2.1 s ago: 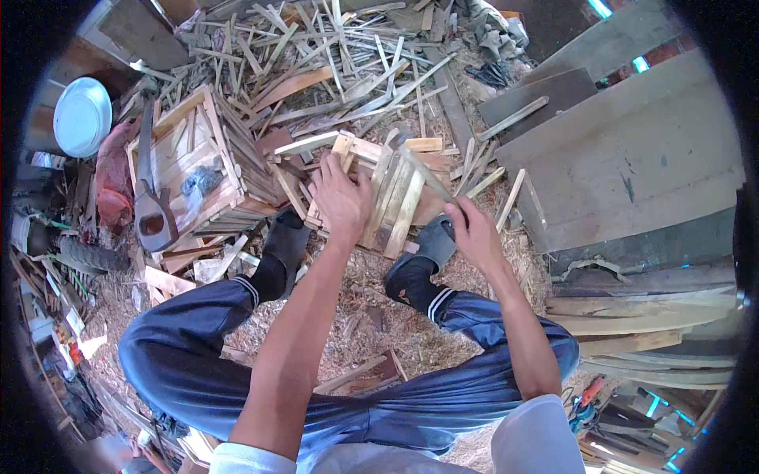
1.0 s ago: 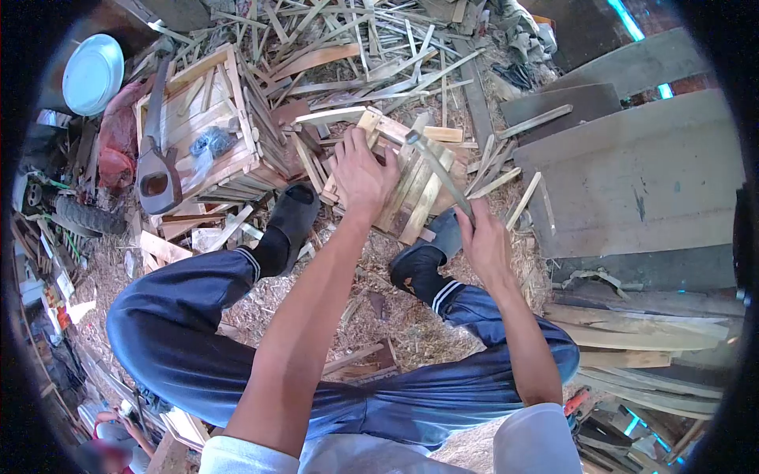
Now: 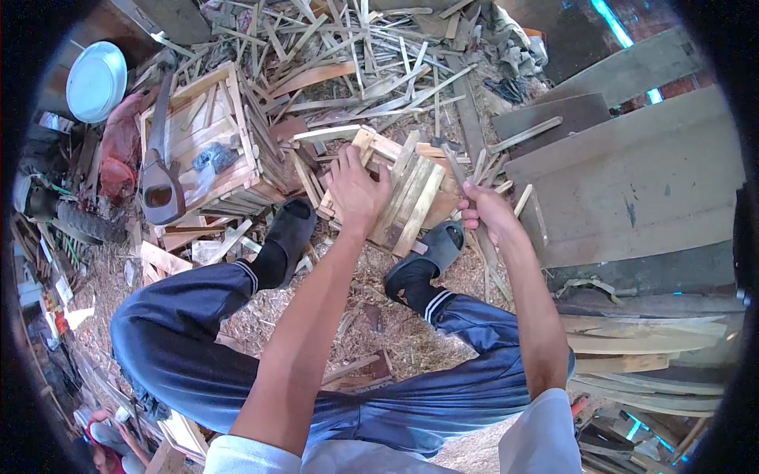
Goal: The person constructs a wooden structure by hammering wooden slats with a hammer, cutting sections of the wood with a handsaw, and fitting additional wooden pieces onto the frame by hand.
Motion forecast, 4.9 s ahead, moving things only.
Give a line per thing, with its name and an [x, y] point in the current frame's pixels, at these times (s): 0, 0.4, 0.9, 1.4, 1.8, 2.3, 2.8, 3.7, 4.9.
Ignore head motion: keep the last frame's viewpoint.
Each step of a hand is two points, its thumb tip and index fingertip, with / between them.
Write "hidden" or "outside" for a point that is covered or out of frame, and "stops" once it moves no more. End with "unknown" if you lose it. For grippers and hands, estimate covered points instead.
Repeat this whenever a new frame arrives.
wooden-handled hammer: [466, 193] [476, 179] [471, 174] [484, 173] [483, 172] [471, 178] [465, 178] [456, 174] [455, 182]
left hand: [379, 163]/[356, 148] [381, 162]/[358, 149] [382, 162]/[358, 148] [382, 161]/[356, 146] [381, 161]/[358, 148] [382, 159]/[356, 146] [386, 158]/[357, 145] [397, 166]/[370, 149] [396, 167]/[379, 168]
right hand: [465, 179]/[456, 191] [473, 163]/[468, 175] [473, 163]/[465, 178] [484, 160]/[476, 173] [483, 163]/[474, 175] [480, 174]/[471, 189] [484, 180]/[474, 196] [457, 211]/[465, 209] [461, 213]/[470, 215]

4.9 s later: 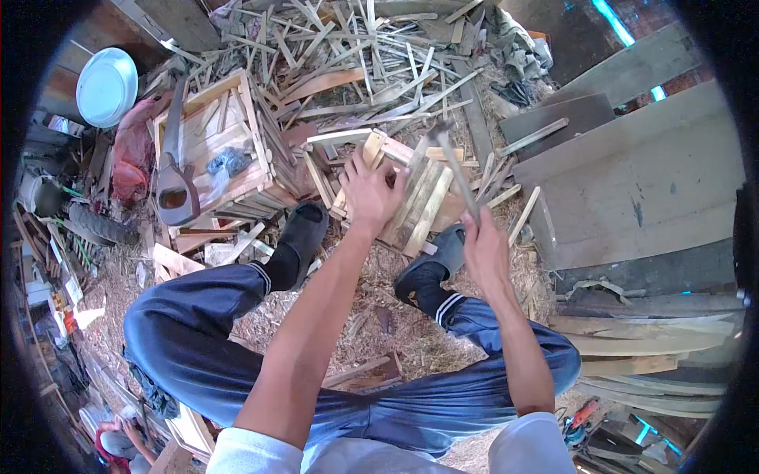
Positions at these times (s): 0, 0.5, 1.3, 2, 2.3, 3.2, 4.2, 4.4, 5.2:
wooden-handled hammer: [463, 184] [456, 190] [469, 171] [455, 186] [447, 190] [463, 192] [454, 199] [459, 195] [482, 188]

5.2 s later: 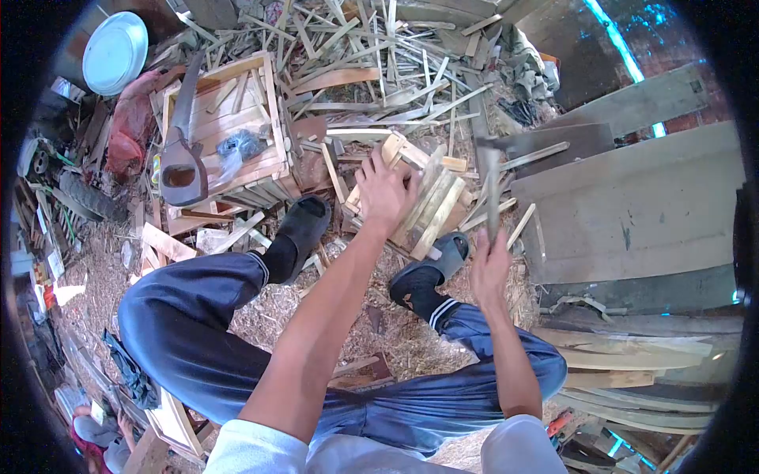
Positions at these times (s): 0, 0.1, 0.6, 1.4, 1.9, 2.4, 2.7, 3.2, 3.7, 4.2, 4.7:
wooden-handled hammer: [492, 201] [506, 197] [463, 213] [486, 202] [455, 207] [454, 206] [490, 201] [495, 205] [502, 200] [480, 192] [456, 216]
left hand: [417, 174]/[405, 171] [418, 174]/[406, 172] [416, 171]/[404, 171] [416, 171]/[403, 169] [420, 171]/[406, 169] [418, 170]/[404, 170] [418, 171]/[403, 170] [405, 170]/[393, 157] [402, 168]/[388, 151] [403, 171]/[390, 148] [240, 139]/[243, 139]
right hand: [484, 228]/[485, 237] [489, 227]/[491, 232] [464, 234]/[472, 237] [478, 231]/[482, 231] [469, 236]/[474, 239] [466, 237]/[472, 237] [475, 230]/[480, 231] [481, 231]/[488, 229] [487, 226]/[493, 226] [472, 235]/[482, 220] [444, 235]/[446, 227]

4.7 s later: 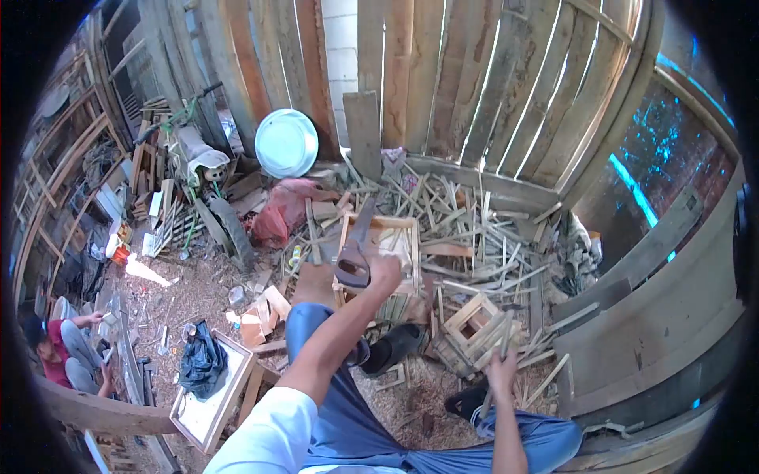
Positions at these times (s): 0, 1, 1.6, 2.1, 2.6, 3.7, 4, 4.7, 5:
wooden-handled hammer: [505, 337] [490, 338] [486, 340] [515, 340] [513, 343] [510, 344] [508, 341] [514, 343] [522, 337]
small metal nail: hidden hidden hidden [452, 282] [491, 315] [486, 319] [497, 307] stops
left hand: [394, 266]/[394, 267] [385, 264]/[385, 267] [386, 262]/[385, 262] [463, 285]/[461, 282] [494, 318]/[492, 316] [490, 315]/[487, 315] [503, 307]/[501, 309] stops
right hand: [497, 346]/[499, 344] [483, 349]/[486, 351] [479, 352]/[481, 352] [508, 346]/[509, 349] [509, 353]/[512, 355] [506, 355]/[509, 357] [505, 355]/[508, 356] [510, 354]/[512, 354] [516, 349]/[521, 345]

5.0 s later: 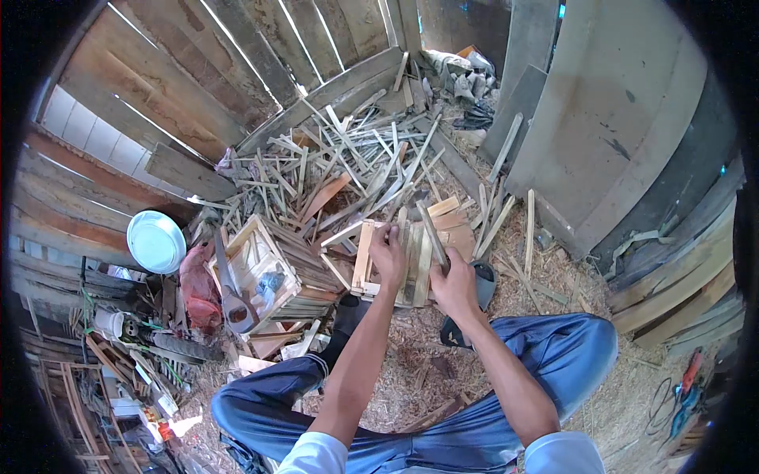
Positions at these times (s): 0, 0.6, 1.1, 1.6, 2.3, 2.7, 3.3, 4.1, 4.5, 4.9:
wooden-handled hammer: [435, 242] [434, 229] [424, 241] [418, 252] [418, 252] [419, 253] [427, 241] stops
right hand: [436, 263]/[443, 251] [434, 257]/[439, 253] [429, 268]/[437, 257] [427, 275]/[437, 271] [425, 273]/[437, 272] [428, 272]/[438, 265] [435, 266]/[446, 264] stops

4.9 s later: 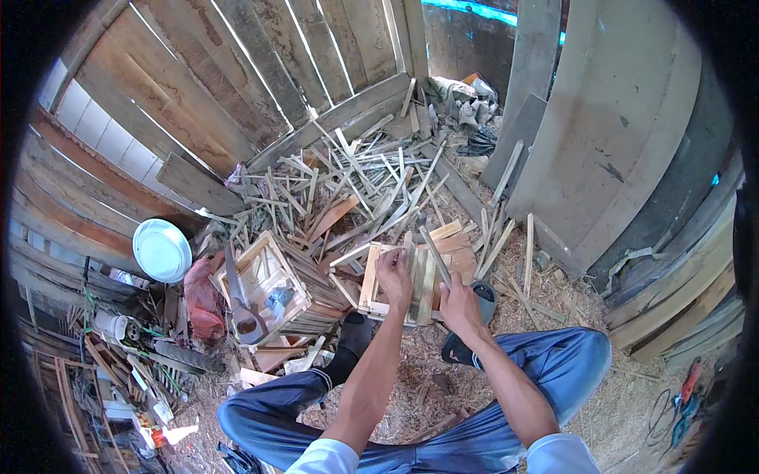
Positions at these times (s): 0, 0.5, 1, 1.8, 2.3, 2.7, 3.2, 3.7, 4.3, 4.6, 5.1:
wooden-handled hammer: [438, 258] [434, 261] [426, 269] [426, 269] [424, 265] [423, 268] [426, 258] [423, 267] stops

